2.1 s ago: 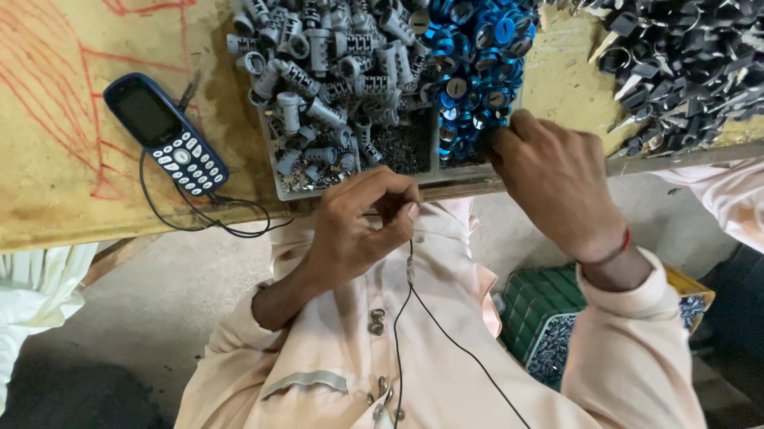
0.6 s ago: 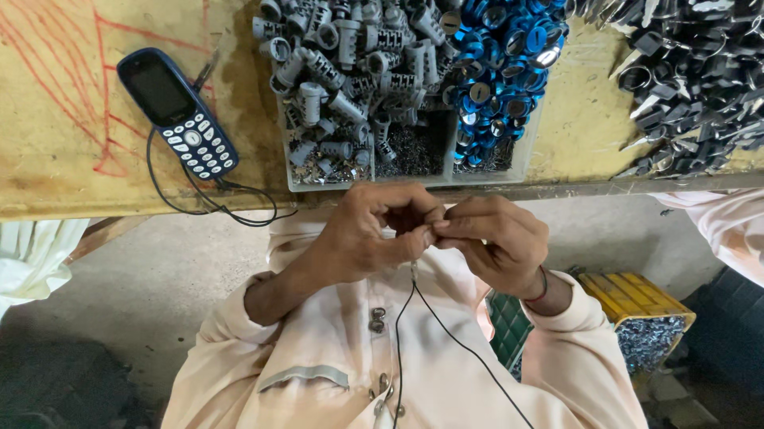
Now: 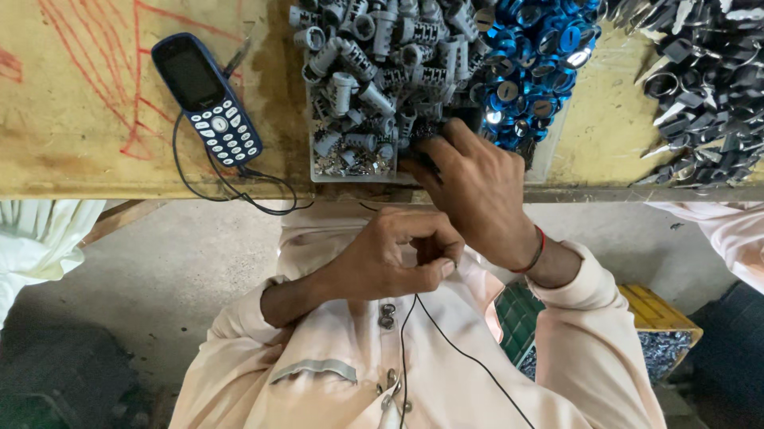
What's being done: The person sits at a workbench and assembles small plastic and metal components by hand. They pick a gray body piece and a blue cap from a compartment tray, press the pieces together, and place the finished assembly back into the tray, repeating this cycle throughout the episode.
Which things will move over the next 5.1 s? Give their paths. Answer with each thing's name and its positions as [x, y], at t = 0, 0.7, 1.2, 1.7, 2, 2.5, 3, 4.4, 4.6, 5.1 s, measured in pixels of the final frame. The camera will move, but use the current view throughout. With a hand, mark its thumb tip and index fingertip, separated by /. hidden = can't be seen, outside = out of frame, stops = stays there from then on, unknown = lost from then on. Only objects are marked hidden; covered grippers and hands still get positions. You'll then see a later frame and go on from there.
gray lock cylinder: hidden [462, 205] [459, 191] [465, 201] [468, 208] [481, 213] [470, 221] [462, 234] hidden hidden
blue lock cap: hidden hidden hidden [536, 142] [515, 193] [493, 217] [480, 215] [474, 235] [481, 247] hidden
left hand: [446, 267]/[447, 260] [441, 218]/[437, 212] [454, 227]/[447, 197] [452, 239]/[457, 230] [447, 230]/[469, 215] [469, 230]/[475, 224] [476, 226]/[489, 202] [455, 241]/[481, 221] [456, 251]/[482, 232] [472, 256]/[486, 239]
right hand: [412, 165]/[430, 157] [463, 201]/[462, 187] [458, 196]/[461, 184] [543, 148]/[550, 142] [534, 198]/[528, 178] [513, 220]/[504, 207] [475, 221]/[489, 197] [514, 244]/[510, 205] [521, 240]/[516, 196] [512, 260]/[501, 208]

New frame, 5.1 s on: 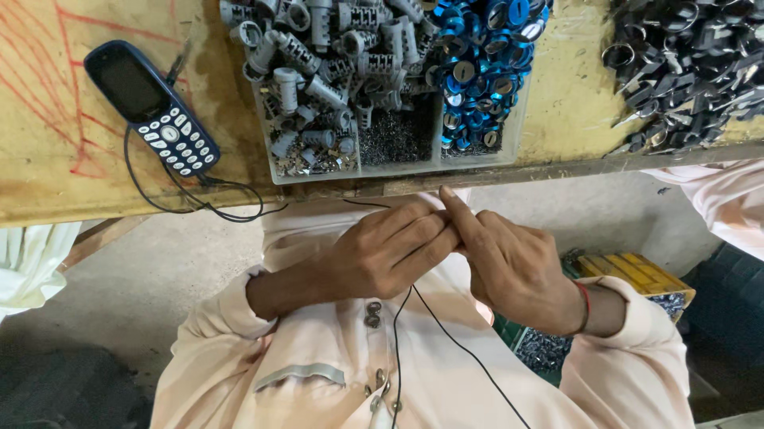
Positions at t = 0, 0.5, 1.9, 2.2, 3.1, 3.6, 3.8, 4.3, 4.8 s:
small metal shutter piece: hidden hidden hidden [334, 165] [329, 170] [428, 196] [429, 198] [407, 227] [307, 231]
left hand: [440, 243]/[451, 225] [419, 219]/[424, 175] [329, 189]/[327, 173] [329, 177]/[320, 164] [322, 181]/[312, 174] [413, 201]/[420, 181] [416, 207]/[425, 190] [386, 235]/[390, 219] [295, 232]/[296, 224]
right hand: [483, 243]/[463, 191] [621, 119]/[674, 2] [410, 155]/[414, 143] [429, 142]/[423, 140] [430, 149]/[433, 145] [441, 193]/[440, 189] [439, 198]/[436, 193] [414, 218]/[416, 195] [369, 208]/[343, 184]

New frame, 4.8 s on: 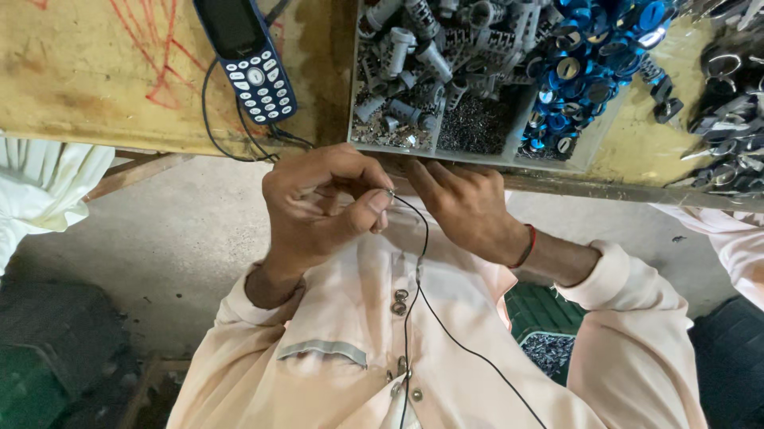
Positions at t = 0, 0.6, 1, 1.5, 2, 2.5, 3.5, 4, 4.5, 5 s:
small metal shutter piece: [390, 193] [463, 228] [503, 177] [508, 172] [511, 175] [527, 181] [536, 159] [534, 183] [536, 187] [521, 193]
left hand: [379, 191]/[380, 183] [450, 228]/[451, 218] [494, 177]/[498, 164] [496, 175]/[499, 162] [502, 176]/[504, 166] [514, 182]/[515, 173] [525, 164]/[529, 151] [532, 177]/[536, 168] [525, 185]/[539, 167] [507, 198]/[514, 190]
right hand: [430, 189]/[413, 158] [500, 142]/[508, 131] [558, 147]/[574, 146] [584, 138]/[599, 139] [592, 132]/[603, 126] [593, 138]/[609, 142] [617, 134]/[629, 126] [534, 196]/[550, 179] [539, 188]/[543, 182] [520, 190]/[536, 177]

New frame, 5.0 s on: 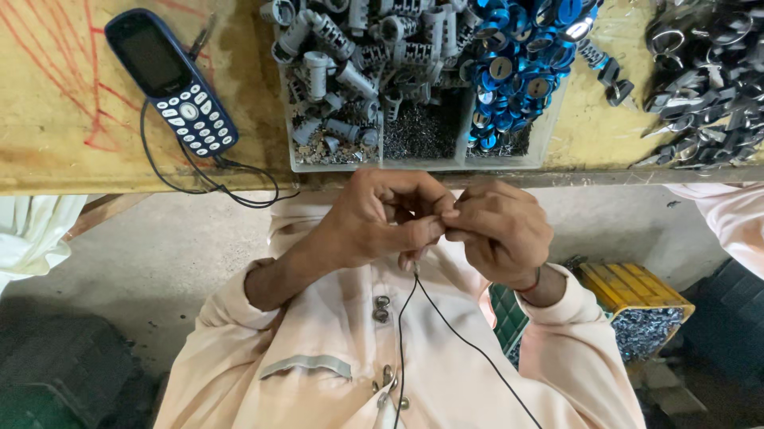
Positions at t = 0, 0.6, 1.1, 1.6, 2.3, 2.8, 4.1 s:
gray lock cylinder: hidden [423, 151] [446, 200] [440, 200] [436, 256] hidden [447, 186]
small metal shutter piece: [445, 217] [425, 227] [434, 206] hidden hidden hidden hidden
left hand: [432, 224]/[441, 213] [414, 229]/[418, 217] [429, 212]/[426, 206] [431, 207]/[418, 202] [422, 270]/[429, 256] [427, 270]/[429, 263] [426, 199]/[442, 195]
right hand: [446, 213]/[455, 201] [425, 164]/[438, 152] [450, 192]/[454, 177] [472, 206]/[446, 188] [411, 142]/[419, 124] [548, 255]/[533, 229] [584, 137]/[586, 130]

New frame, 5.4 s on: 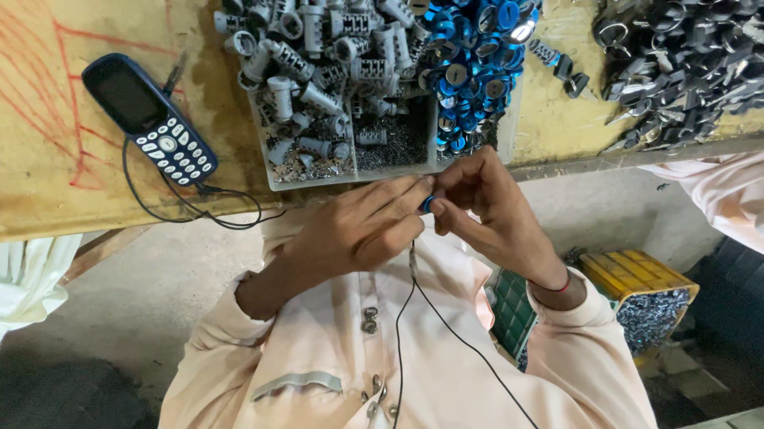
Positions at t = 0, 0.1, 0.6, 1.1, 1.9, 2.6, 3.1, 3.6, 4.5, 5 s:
gray lock cylinder: [543, 51] [543, 51] [548, 55] [397, 168] [380, 200] hidden hidden hidden hidden hidden
blue lock cap: [555, 60] [555, 60] [563, 62] [410, 173] [391, 201] hidden hidden hidden hidden hidden
black-headed keys on a ring: [572, 77] [572, 77] [597, 84] [440, 191] [418, 220] hidden hidden hidden hidden hidden
gray lock cylinder: [419, 205] [423, 210] [419, 222] [408, 214] hidden hidden hidden hidden hidden hidden
blue lock cap: [429, 204] [432, 207] [432, 224] [419, 214] [395, 240] hidden hidden hidden hidden hidden
small metal shutter piece: hidden hidden hidden hidden hidden hidden hidden [349, 173] [390, 163] [399, 153]
left hand: [417, 224]/[417, 213] [424, 220]/[431, 195] [431, 234]/[433, 206] [416, 219]/[417, 191] [408, 254]/[397, 226] [322, 198]/[334, 164] [328, 196]/[331, 187] [348, 180]/[331, 171] [379, 171]/[383, 152] [396, 167]/[390, 153]
right hand: [442, 209]/[448, 183] [435, 208]/[443, 172] [586, 100]/[614, 86] [449, 212]/[466, 178] [408, 252]/[423, 201] [412, 173]/[426, 169] [432, 164]/[439, 158] [430, 152]/[433, 144] [441, 147]/[436, 150] [449, 158]/[441, 163]

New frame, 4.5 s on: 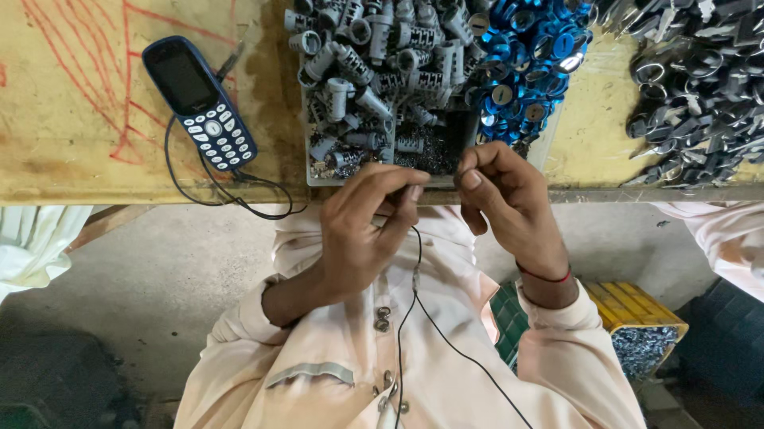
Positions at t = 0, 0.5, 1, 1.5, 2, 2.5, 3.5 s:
small metal shutter piece: [425, 184] [436, 177] [442, 192] [448, 206] [463, 214] [463, 216] [475, 217]
left hand: [413, 189]/[420, 174] [430, 188]/[429, 176] [439, 198]/[466, 182] [440, 209]/[442, 199] [455, 219]/[455, 210] [452, 220]/[454, 210] [465, 220]/[466, 212]
right hand: [471, 172]/[465, 174] [477, 184]/[468, 187] [467, 191]/[457, 191] [480, 183]/[488, 174] [510, 168]/[524, 164] [528, 153]/[541, 147] [540, 163]/[548, 164]

